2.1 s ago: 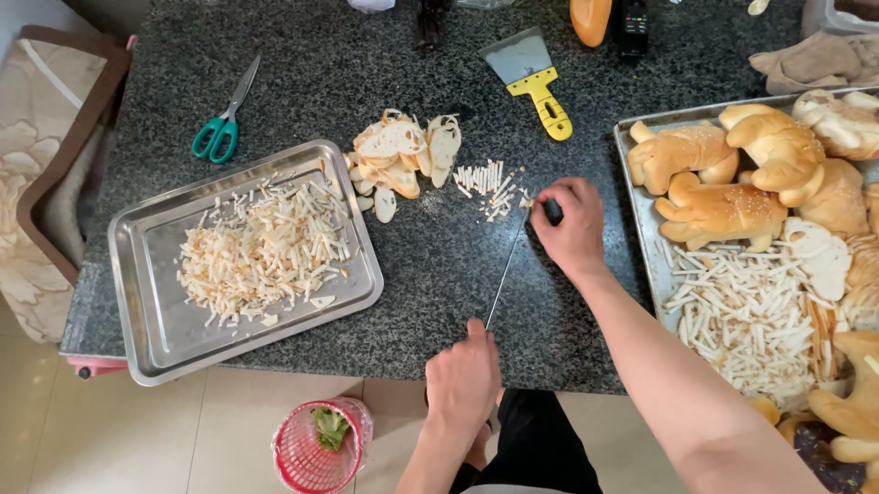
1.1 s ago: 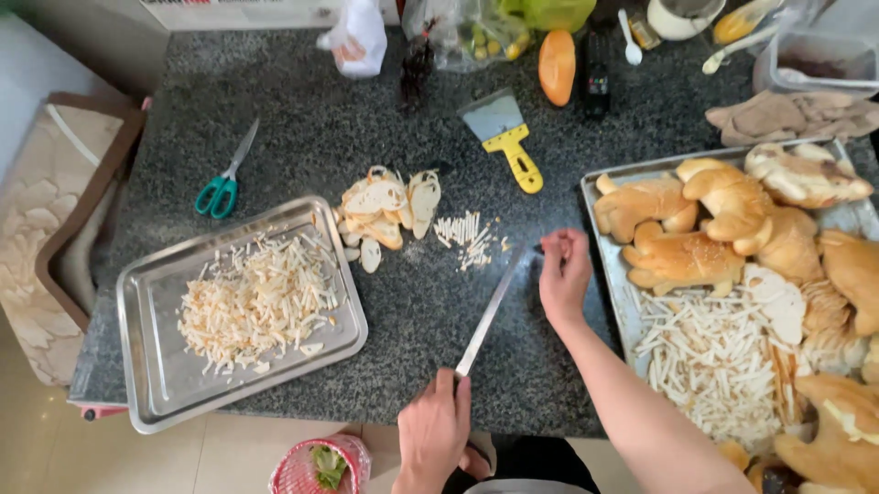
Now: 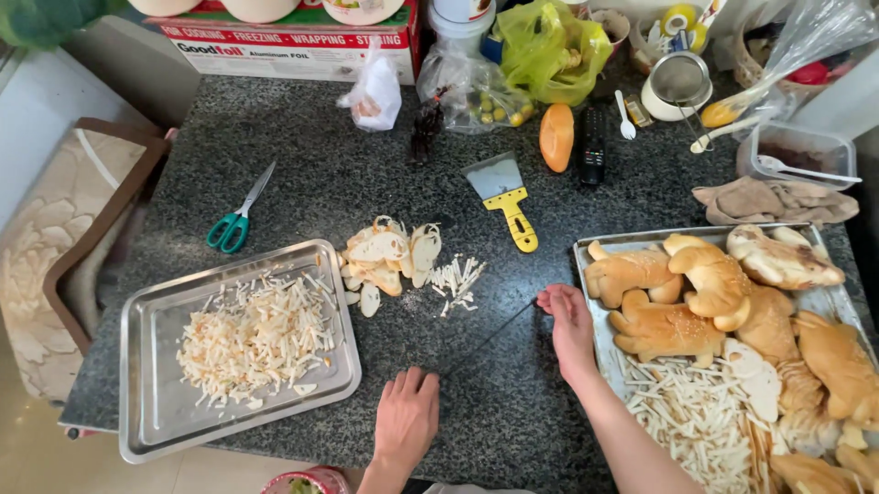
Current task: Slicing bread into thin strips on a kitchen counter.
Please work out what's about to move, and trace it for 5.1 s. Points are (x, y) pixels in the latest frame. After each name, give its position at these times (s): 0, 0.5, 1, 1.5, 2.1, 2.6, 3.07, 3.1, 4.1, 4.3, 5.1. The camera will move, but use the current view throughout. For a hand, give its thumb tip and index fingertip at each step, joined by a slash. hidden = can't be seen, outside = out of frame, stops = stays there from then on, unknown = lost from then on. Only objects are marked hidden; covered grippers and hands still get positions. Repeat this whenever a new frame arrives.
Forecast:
long thin knife: (481, 344) (449, 343) (442, 358) (450, 352) (436, 369) (434, 364) (446, 349) (450, 351) (469, 353) (463, 370) (465, 368)
small stack of bread slices: (426, 247) (426, 247) (429, 257) (425, 260) (426, 252) (531, 310) (499, 312) stops
left hand: (434, 392)/(432, 387) (412, 395)/(412, 389) (406, 391)/(406, 384) (405, 392)/(406, 384) (404, 404)/(403, 392) (400, 415)/(396, 405) (427, 422)/(418, 415) (432, 421)/(421, 415) (449, 416)/(439, 422) (441, 439)/(429, 445) (443, 439)/(432, 446)
right hand: (556, 294)/(548, 290) (515, 274)/(515, 260) (430, 266)/(415, 232) (431, 264)/(416, 244) (429, 261)/(430, 254) (540, 317)/(545, 311) (493, 323)/(496, 314) stops

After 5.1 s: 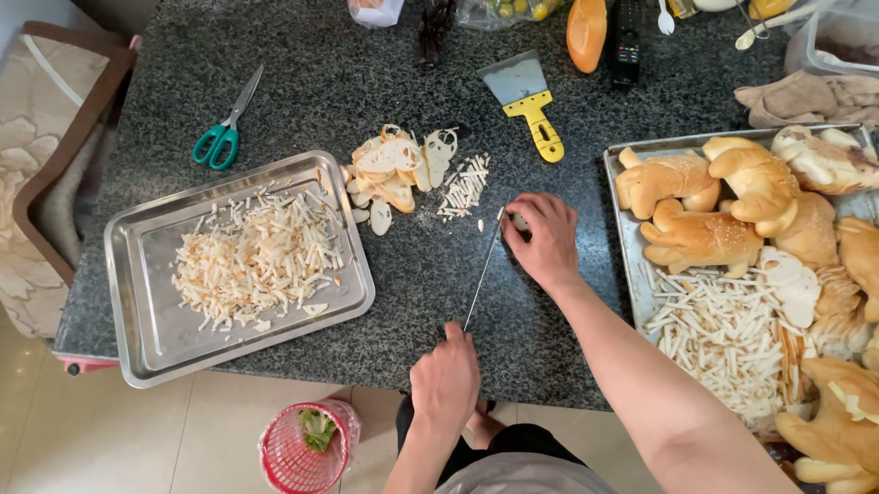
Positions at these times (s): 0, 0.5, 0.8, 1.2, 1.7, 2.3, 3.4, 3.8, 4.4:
long thin knife: (483, 272) (477, 290) (471, 277) (484, 273) (474, 296) (488, 273) (487, 273) (484, 287) (489, 277)
left hand: (464, 340)/(453, 347) (457, 356)/(444, 361) (454, 345)/(443, 353) (466, 337)/(455, 342) (452, 364)/(441, 373) (468, 338)/(457, 345) (468, 340)/(455, 346) (464, 356)/(453, 361) (470, 344)/(457, 348)

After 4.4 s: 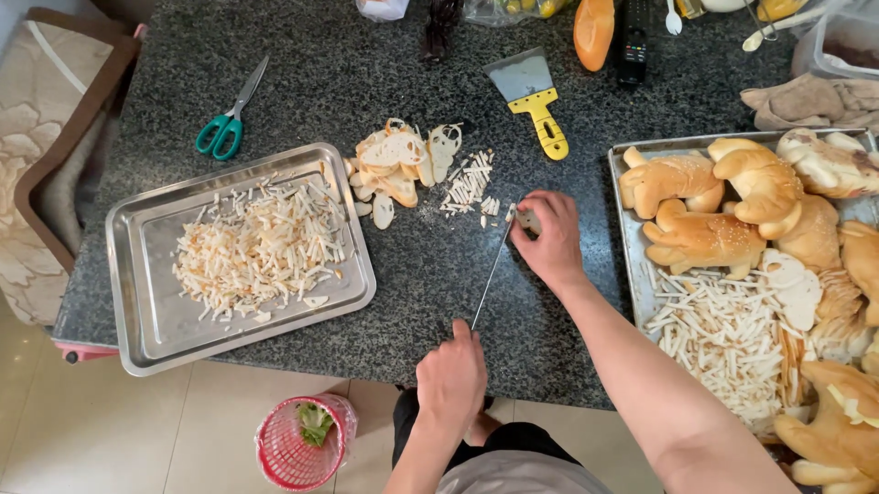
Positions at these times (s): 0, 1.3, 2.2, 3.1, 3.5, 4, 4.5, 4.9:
long thin knife: (492, 273) (498, 269) (495, 274) (503, 255) (495, 285) (503, 257) (504, 238) (507, 237)
left hand: (472, 339)/(459, 344) (480, 333)/(467, 338) (472, 337)/(461, 343) (480, 322)/(469, 316) (476, 347)/(464, 350) (487, 316)/(472, 325) (481, 296)/(473, 295) (481, 298)/(479, 296)

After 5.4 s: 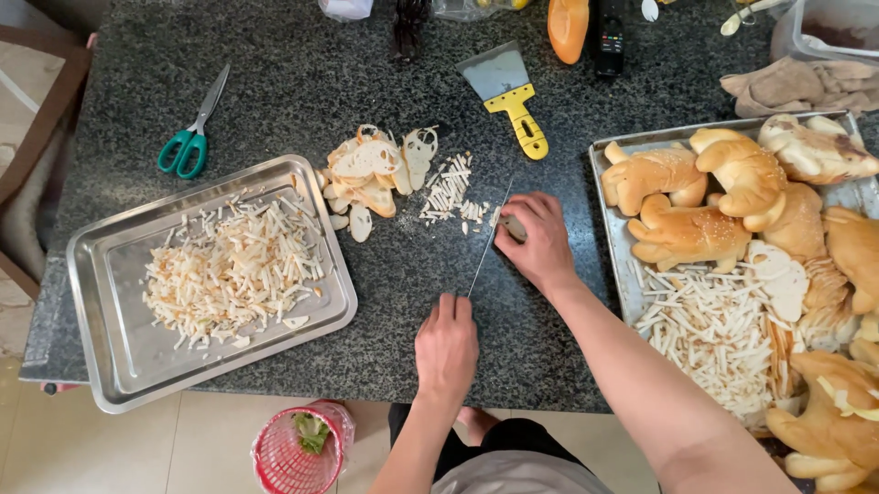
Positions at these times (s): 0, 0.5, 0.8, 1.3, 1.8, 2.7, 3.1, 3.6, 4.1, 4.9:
long thin knife: (488, 244) (483, 262) (484, 258) (459, 262) (468, 262) (463, 253) (495, 251) (496, 242) (498, 251) (505, 235)
left hand: (464, 316)/(462, 310) (457, 341)/(458, 332) (459, 337)/(461, 324) (443, 335)/(441, 330) (452, 334)/(449, 331) (451, 323)/(445, 317) (467, 321)/(469, 312) (467, 313)/(471, 305) (473, 323)/(473, 310) (477, 297)/(479, 286)

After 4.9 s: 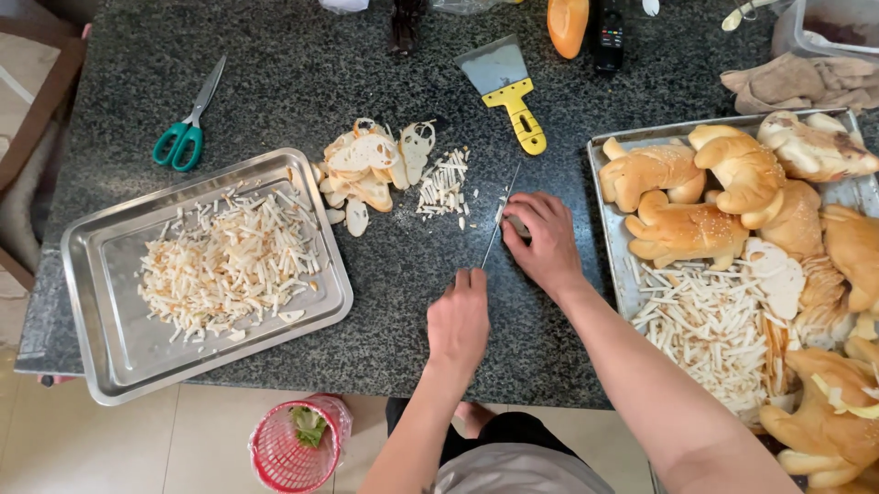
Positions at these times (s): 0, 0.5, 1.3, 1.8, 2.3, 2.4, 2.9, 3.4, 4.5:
long thin knife: (497, 229) (480, 240) (498, 228) (492, 236) (494, 244) (494, 243) (495, 238) (485, 244) (494, 237)
left hand: (469, 291)/(471, 280) (455, 315)/(455, 301) (468, 293)/(474, 283) (462, 310)/(468, 298) (466, 316)/(469, 301) (464, 316)/(468, 301) (465, 307)/(470, 295) (456, 318)/(460, 305) (465, 307)/(470, 295)

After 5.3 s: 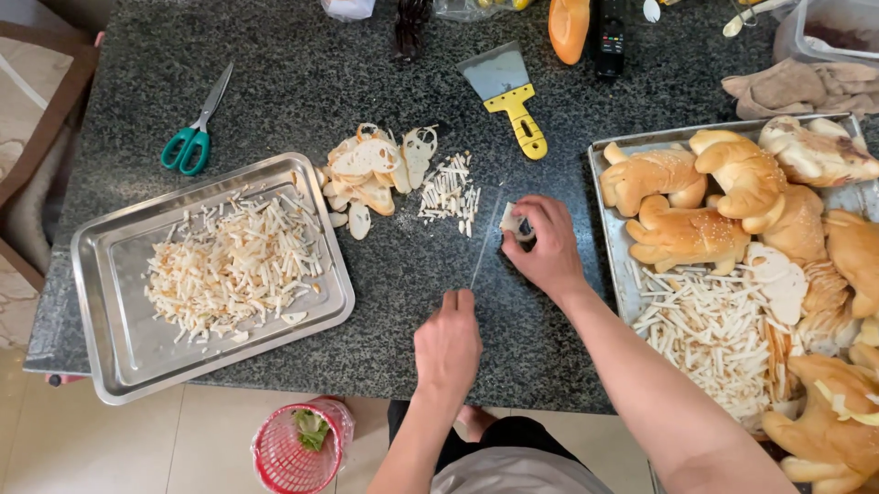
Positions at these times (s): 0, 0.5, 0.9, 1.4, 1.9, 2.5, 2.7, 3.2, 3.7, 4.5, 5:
long thin knife: (485, 243) (497, 248) (505, 232) (501, 235) (490, 243) (496, 245) (499, 236) (500, 230) (500, 229) (479, 235) (497, 243)
left hand: (459, 320)/(461, 304) (467, 320)/(471, 304) (475, 297)/(480, 283) (471, 301)/(478, 291) (465, 315)/(468, 299) (465, 317)/(469, 304) (468, 304)/(472, 291) (471, 298)/(476, 285) (471, 295)/(474, 279) (453, 307)/(454, 291) (466, 314)/(469, 297)

